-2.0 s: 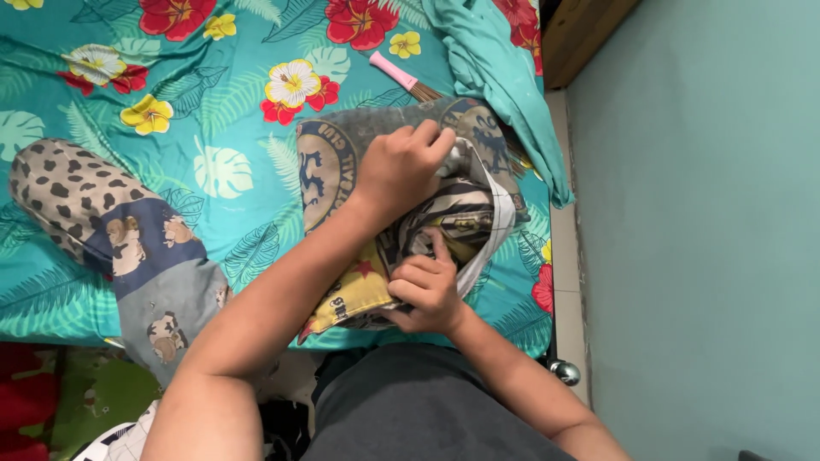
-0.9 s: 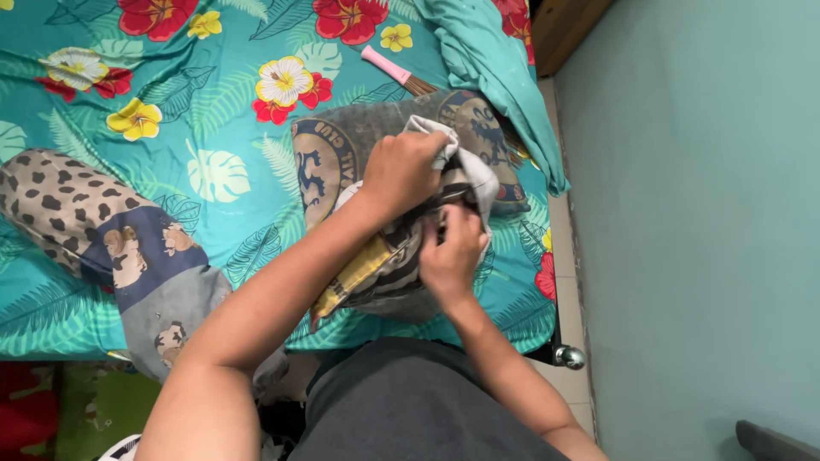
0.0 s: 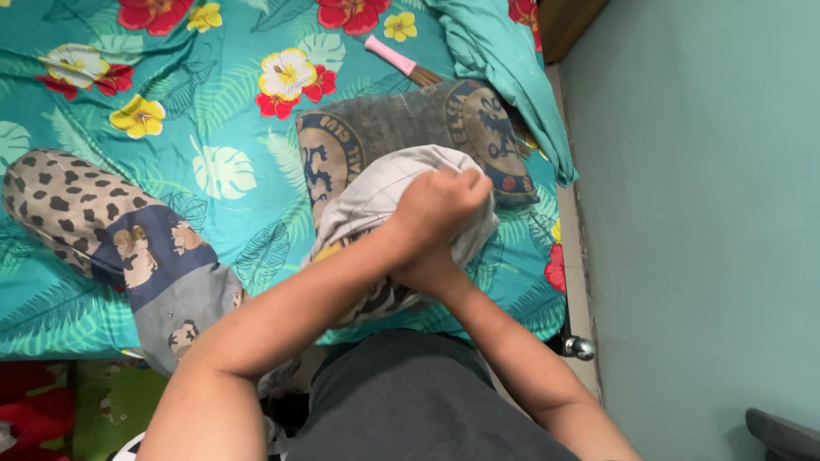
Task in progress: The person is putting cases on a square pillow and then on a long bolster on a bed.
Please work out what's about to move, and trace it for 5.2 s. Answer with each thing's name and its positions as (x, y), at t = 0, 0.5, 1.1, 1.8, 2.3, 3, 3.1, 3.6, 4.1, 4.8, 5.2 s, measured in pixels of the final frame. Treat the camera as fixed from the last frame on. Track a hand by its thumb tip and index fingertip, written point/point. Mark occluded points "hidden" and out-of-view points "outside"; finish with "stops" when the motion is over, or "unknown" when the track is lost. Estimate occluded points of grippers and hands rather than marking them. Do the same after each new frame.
white grid-patterned pillowcase: (391, 205) (416, 183) (458, 172) (386, 181) (397, 193) (370, 205) (366, 218) (366, 196) (376, 190) (355, 213) (360, 215)
yellow and black patterned pillow: (378, 275) (403, 228) (444, 222) (406, 205) (413, 200) (376, 199) (375, 204) hidden hidden hidden hidden
left hand: (466, 194)/(467, 192) (327, 182)/(338, 153) (367, 206)/(371, 185) (333, 238)/(333, 215) (295, 224)/(303, 189) (315, 203)/(321, 183) (339, 185)/(344, 168) (401, 151)/(403, 142) (343, 235)/(307, 248) (275, 275)/(266, 287) (327, 306)/(316, 316)
right hand: (382, 254)/(384, 220) (453, 198)/(462, 210) (394, 242)/(400, 227) (429, 188)/(446, 174) (490, 132)/(485, 107) (446, 182)/(444, 173) (428, 185)/(426, 181) (414, 181)/(438, 153) (429, 251)/(462, 245) (442, 264)/(448, 271) (415, 292)/(429, 280)

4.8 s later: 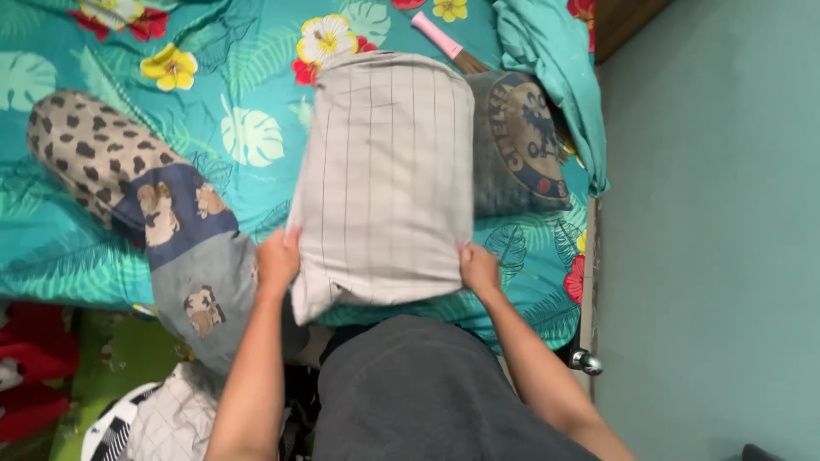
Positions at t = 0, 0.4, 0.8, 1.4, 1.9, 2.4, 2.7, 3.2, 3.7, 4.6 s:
white grid-patterned pillowcase: (384, 182) (385, 184) (365, 180) (367, 187) (333, 163) (332, 216) (333, 211) (347, 231) (334, 233) (321, 225)
yellow and black patterned pillow: hidden hidden hidden hidden hidden hidden hidden hidden (417, 198) (399, 189)
left hand: (296, 234)/(285, 245) (342, 270)/(328, 279) (348, 218)/(328, 206) (313, 266)/(310, 289) (216, 177)/(221, 194) (305, 211)/(265, 193) (357, 221)/(325, 198) (350, 242)/(327, 224) (397, 192)/(374, 172) (363, 170)/(353, 155)
right hand: (465, 246)/(469, 254) (432, 270)/(446, 260) (383, 287)/(398, 293) (403, 253)/(415, 252) (386, 260)/(388, 245) (390, 207)/(404, 169) (386, 182)/(406, 140) (438, 193)/(451, 183) (404, 233)/(393, 233) (404, 153)/(407, 147)

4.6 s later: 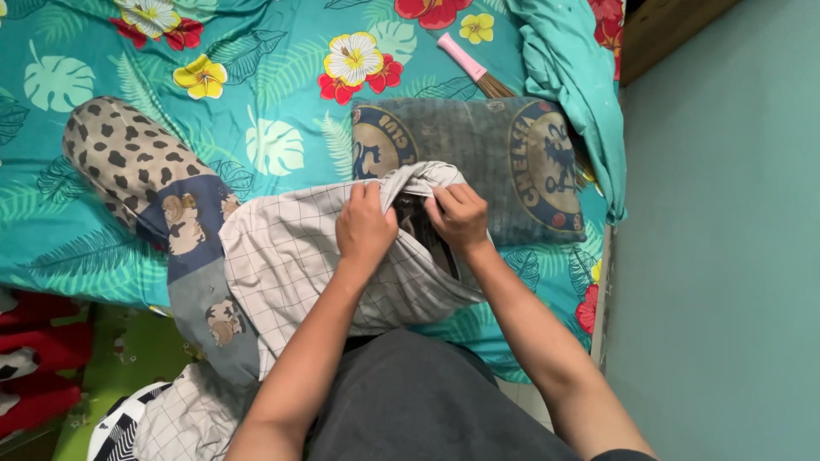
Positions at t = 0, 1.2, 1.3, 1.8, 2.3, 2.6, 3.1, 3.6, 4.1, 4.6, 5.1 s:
white grid-patterned pillowcase: (343, 262) (384, 251) (384, 245) (374, 244) (366, 249) (361, 243) (369, 242) (363, 242) (375, 246) (409, 246) (384, 252)
left hand: (388, 209)/(379, 193) (465, 214)/(462, 198) (469, 216)/(466, 206) (472, 220)/(467, 216) (475, 202)/(471, 199) (462, 169)/(455, 153) (445, 142)/(445, 140) (469, 245)/(463, 235) (454, 255)/(449, 252) (508, 213)/(517, 182) (387, 252)/(356, 227)
right hand: (430, 196)/(433, 191) (483, 231)/(520, 227) (506, 238)/(508, 235) (489, 280)/(482, 283) (477, 294)/(471, 289) (471, 296)/(467, 298) (475, 305)/(475, 311) (476, 283)/(481, 279) (473, 295)/(478, 290) (525, 279)/(539, 275) (493, 284)/(503, 283)

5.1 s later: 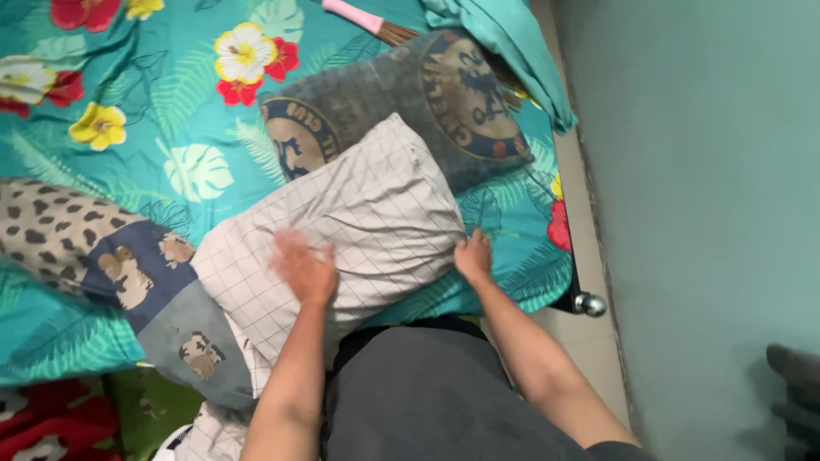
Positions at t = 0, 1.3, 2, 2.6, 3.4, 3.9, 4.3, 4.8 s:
white grid-patterned pillowcase: (336, 243) (335, 254) (349, 239) (335, 246) (342, 247) (347, 243) (359, 240) (371, 246)
left hand: (332, 245)/(294, 229) (292, 273)/(265, 262) (281, 299)/(248, 299) (165, 294)/(182, 308) (376, 292)/(373, 294) (465, 300)/(453, 296) (472, 302)/(464, 304) (456, 303)/(450, 305)
right hand: (460, 240)/(472, 235) (390, 242)/(392, 211) (451, 228)/(486, 222) (499, 201)/(506, 216) (443, 233)/(456, 236) (467, 246)/(465, 246) (475, 290)/(473, 278) (486, 286)/(486, 284)

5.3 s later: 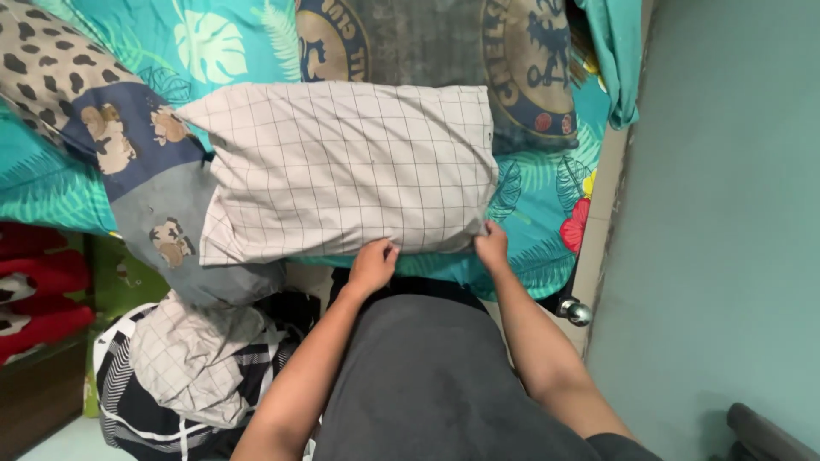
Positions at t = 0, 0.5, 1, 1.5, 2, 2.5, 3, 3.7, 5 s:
white grid-patterned pillowcase: (348, 169) (348, 171) (366, 174) (363, 177) (378, 178) (378, 180) (374, 187) (385, 178) (376, 69)
left hand: (397, 250)/(392, 251) (385, 239)/(382, 239) (303, 211)/(288, 203) (264, 219)/(234, 221) (270, 230)/(262, 233) (233, 217)/(249, 232) (254, 166)/(239, 178) (372, 165)/(360, 129) (106, 99)/(105, 67)
right hand: (480, 233)/(479, 221) (492, 92)/(493, 98) (488, 197)/(491, 211) (488, 218)/(479, 230) (514, 217)/(499, 228) (530, 218)/(517, 235) (475, 114)/(504, 114) (398, 152)/(407, 119) (565, 163)/(599, 109)

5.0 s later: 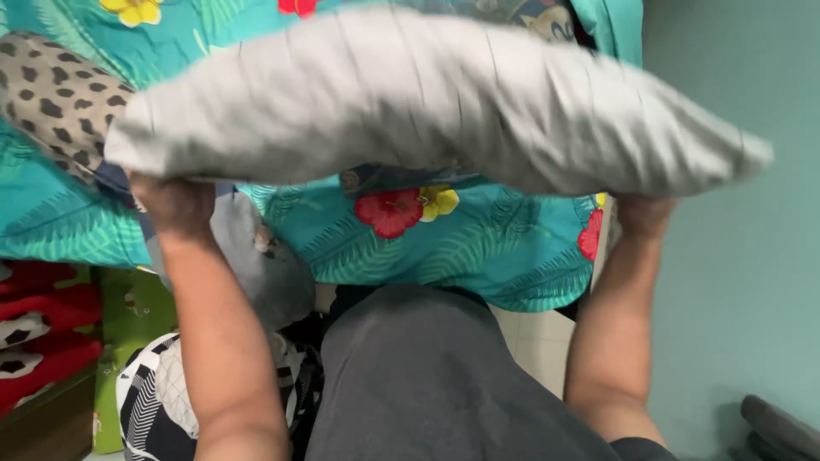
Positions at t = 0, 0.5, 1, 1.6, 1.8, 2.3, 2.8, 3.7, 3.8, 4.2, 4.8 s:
white grid-patterned pillowcase: (423, 102) (401, 162) (401, 160) (396, 150) (391, 155) (390, 161) (400, 163) (429, 171) (422, 201) (376, 309) outside
left hand: (169, 148)/(167, 117) (211, 193)/(218, 176) (393, 195)/(382, 160) (409, 149)/(399, 115) (408, 133)/(394, 98) (413, 106)/(388, 74) (342, 132)/(309, 106) (321, 234)/(309, 216) (306, 265)/(303, 243) (271, 425)/(264, 394) outside
right hand: (614, 188)/(646, 136) (531, 190)/(545, 171) (406, 192)/(410, 154) (413, 132)/(436, 90) (416, 124)/(438, 87) (418, 116)/(436, 82) (458, 104)/(477, 76) (549, 192)/(554, 173) (551, 202)/(556, 176) (498, 258)/(495, 229) (247, 419)/(227, 393)

